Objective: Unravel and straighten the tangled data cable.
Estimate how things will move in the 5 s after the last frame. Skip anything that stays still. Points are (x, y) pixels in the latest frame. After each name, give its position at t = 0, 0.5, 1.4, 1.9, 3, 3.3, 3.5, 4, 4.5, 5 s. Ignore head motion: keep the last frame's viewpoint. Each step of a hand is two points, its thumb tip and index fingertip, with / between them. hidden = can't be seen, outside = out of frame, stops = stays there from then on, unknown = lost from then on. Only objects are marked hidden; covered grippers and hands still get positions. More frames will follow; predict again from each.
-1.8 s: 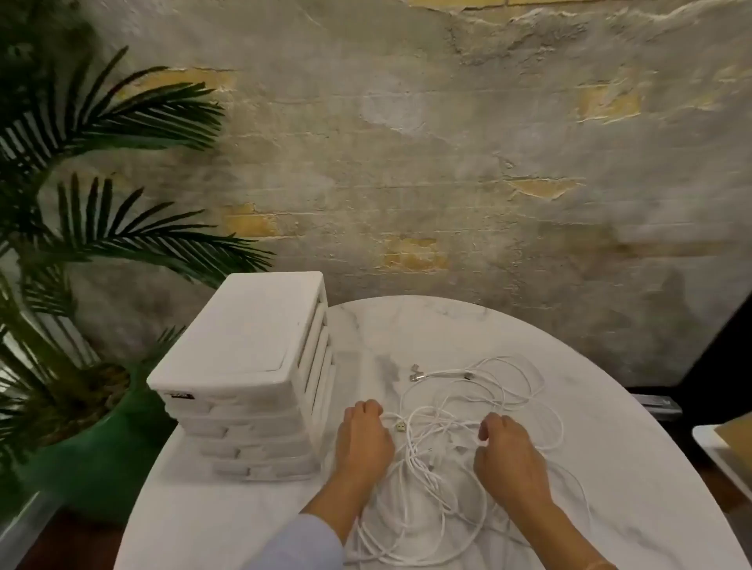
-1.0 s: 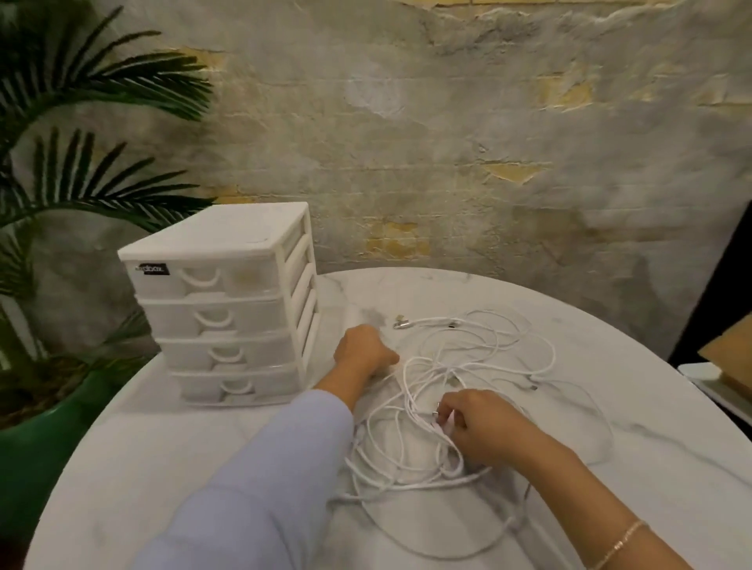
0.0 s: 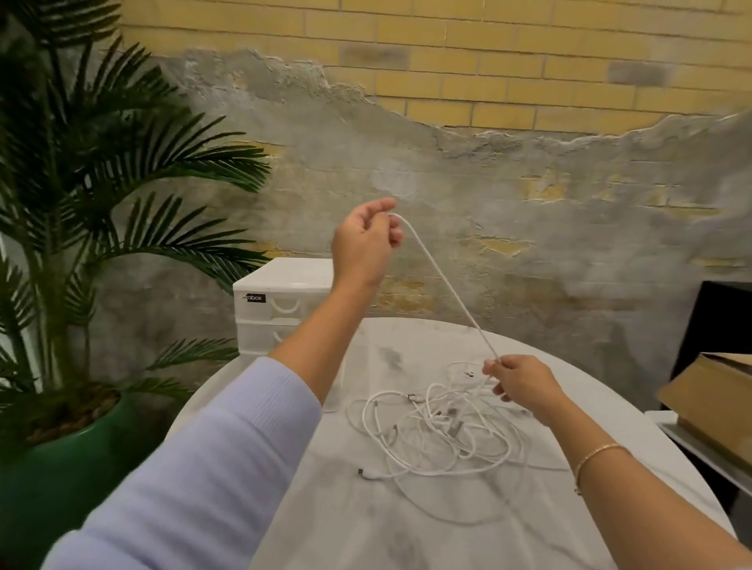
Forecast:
bunch of white data cables: (464, 308) (474, 302) (447, 414) (446, 388) (465, 371) (458, 468) (469, 490) (488, 497) (488, 443) (464, 422)
left hand: (381, 219)/(395, 207) (357, 319)/(360, 322) (330, 352)/(333, 350) (385, 290)/(376, 292) (354, 366)/(370, 376) (376, 386)/(392, 398) (416, 397)/(433, 410) (491, 459)/(495, 485) (434, 446)/(413, 454) (410, 385)/(410, 388)
right hand: (486, 361)/(483, 377) (549, 286)/(546, 292) (571, 313)/(562, 324) (456, 405)/(469, 366) (505, 267)/(512, 261) (632, 440)/(645, 442) (647, 514)/(647, 513) (478, 430)/(469, 465) (499, 406)/(482, 428) (476, 412)/(466, 422)

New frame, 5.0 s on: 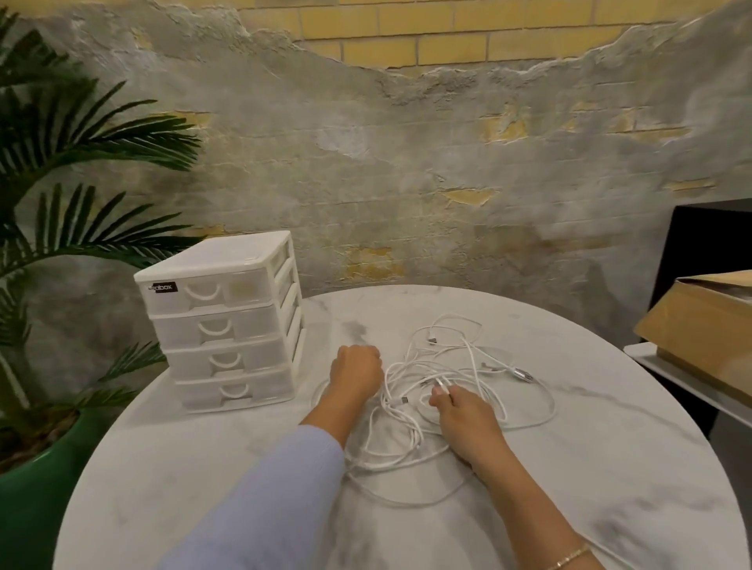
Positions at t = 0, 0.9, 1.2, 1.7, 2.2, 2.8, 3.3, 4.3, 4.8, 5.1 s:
bunch of white data cables: (423, 394) (403, 285) (382, 392) (406, 282) (428, 357) (452, 337) (445, 328) (453, 380) (429, 355) (422, 339)
left hand: (370, 359)/(373, 362) (397, 243)/(406, 244) (351, 253)/(394, 269) (180, 267)/(191, 282) (313, 295)/(295, 332) (377, 353)/(364, 360) (343, 334)/(333, 333) (432, 310)/(421, 324) (419, 347)/(390, 356) (370, 348)/(354, 358)
right hand: (440, 379)/(433, 391) (402, 229)/(379, 249) (355, 258)/(357, 245) (475, 262)/(470, 239) (454, 182)/(461, 241) (475, 179)/(518, 173) (545, 198)/(529, 156) (522, 346)/(479, 300) (454, 266)/(441, 279) (559, 219)/(540, 215)

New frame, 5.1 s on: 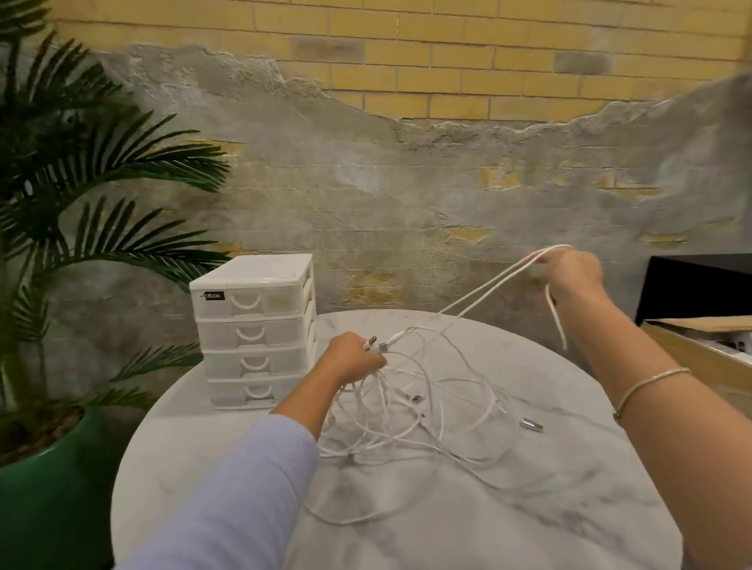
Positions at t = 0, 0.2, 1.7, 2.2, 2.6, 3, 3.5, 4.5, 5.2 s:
bunch of white data cables: (429, 353) (430, 352) (435, 410) (440, 426) (457, 414) (438, 424) (401, 423) (399, 415) (393, 407)
left hand: (383, 359)/(370, 366) (370, 349)/(358, 360) (339, 333)/(328, 345) (403, 275)/(416, 303) (427, 270)/(448, 302) (388, 285)/(399, 304) (368, 292)/(386, 308) (300, 441)/(305, 440) (334, 355)/(353, 366)
right hand: (542, 264)/(528, 259) (579, 279)/(570, 276) (631, 208)/(612, 223) (595, 374)/(604, 391) (412, 287)/(405, 338) (386, 344)/(372, 366) (366, 339)/(359, 357) (389, 358)/(386, 387) (397, 339)/(389, 358)

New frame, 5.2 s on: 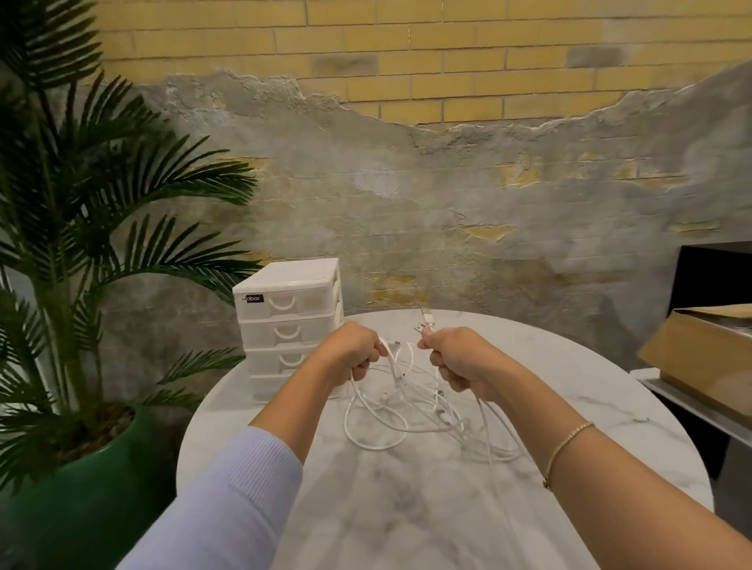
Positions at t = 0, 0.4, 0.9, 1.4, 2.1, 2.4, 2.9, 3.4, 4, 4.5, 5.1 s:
bunch of white data cables: (423, 394) (422, 394) (414, 404) (417, 392) (421, 322) (440, 315) (471, 361) (477, 313) (488, 348) (466, 319) (466, 325)
left hand: (366, 348)/(384, 357) (371, 352)/(384, 366) (409, 338)/(418, 343) (402, 324)/(431, 322) (285, 275)/(317, 288) (261, 302)/(282, 317) (404, 307)/(398, 333) (390, 347)/(387, 347) (373, 361)/(344, 358) (389, 345)/(339, 330) (428, 343)/(418, 339)
right hand: (423, 331)/(417, 349) (425, 327)/(418, 349) (415, 319)/(404, 338) (398, 305)/(381, 321) (457, 327)/(462, 306) (501, 286)/(511, 286) (532, 214)/(488, 255) (551, 193)/(543, 254) (608, 344)/(630, 315) (595, 249)/(608, 235) (540, 234)/(534, 235)

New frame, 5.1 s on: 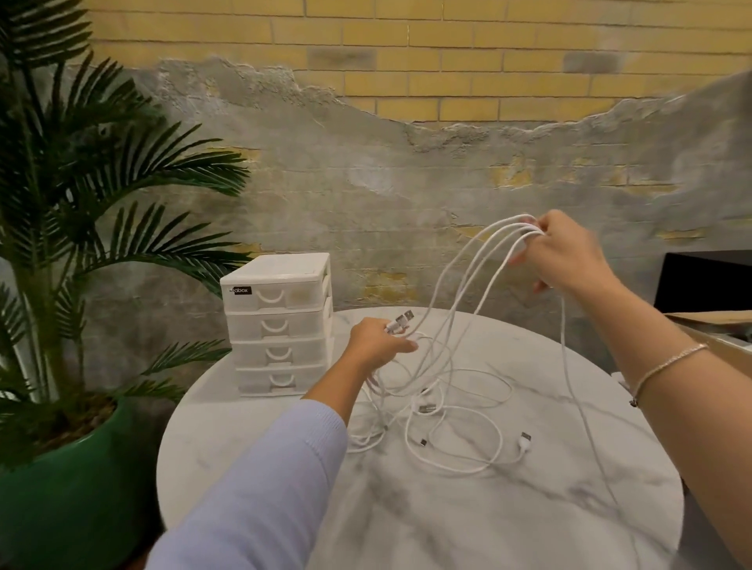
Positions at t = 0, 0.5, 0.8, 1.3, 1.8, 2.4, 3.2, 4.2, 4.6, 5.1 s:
bunch of white data cables: (452, 323) (448, 361) (421, 368) (442, 339) (441, 375) (450, 364) (485, 386) (475, 419) (500, 417) (533, 430)
left hand: (415, 340)/(405, 336) (406, 330)/(375, 333) (430, 340)/(409, 340) (388, 331)/(356, 337) (415, 321)/(383, 319) (399, 321)/(375, 346) (358, 270)/(368, 301) (419, 280)/(427, 313) (424, 268)/(435, 292) (455, 278)/(471, 323)
right hand: (528, 236)/(522, 236) (480, 331)/(501, 323) (420, 314)/(422, 330) (518, 251)/(514, 252) (464, 343)/(475, 285) (495, 271)/(498, 284) (612, 410)/(676, 399) (417, 332)/(409, 352) (441, 334)/(433, 355) (465, 342)/(463, 362)

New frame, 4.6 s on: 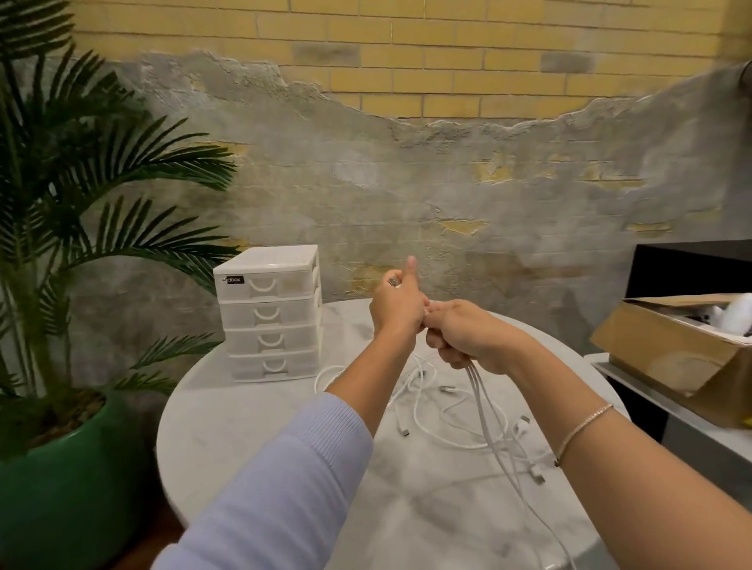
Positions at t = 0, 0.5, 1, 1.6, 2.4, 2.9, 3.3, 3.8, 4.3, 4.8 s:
bunch of white data cables: (477, 385) (507, 396) (550, 388) (546, 393) (522, 379) (512, 367) (506, 349) (437, 276) (397, 298) (392, 297)
white USB cable: (452, 443) (452, 443) (485, 447) (441, 441) (413, 469) stops
left hand: (408, 253)/(419, 276) (437, 263)/(452, 305) (500, 399)/(463, 406) (443, 399)/(448, 405) (424, 331)/(429, 331) (435, 371)/(412, 368) (421, 306)/(424, 308) (435, 277)/(434, 281) (389, 258)/(382, 261) (375, 273)/(399, 279)
right hand: (424, 313)/(417, 332) (446, 321)/(444, 338) (493, 316)/(486, 336) (489, 330)/(482, 349) (469, 316)/(462, 333) (467, 312)/(460, 327) (466, 298)/(457, 313) (436, 274)/(431, 291) (397, 297)/(401, 319) (391, 289)/(385, 314)

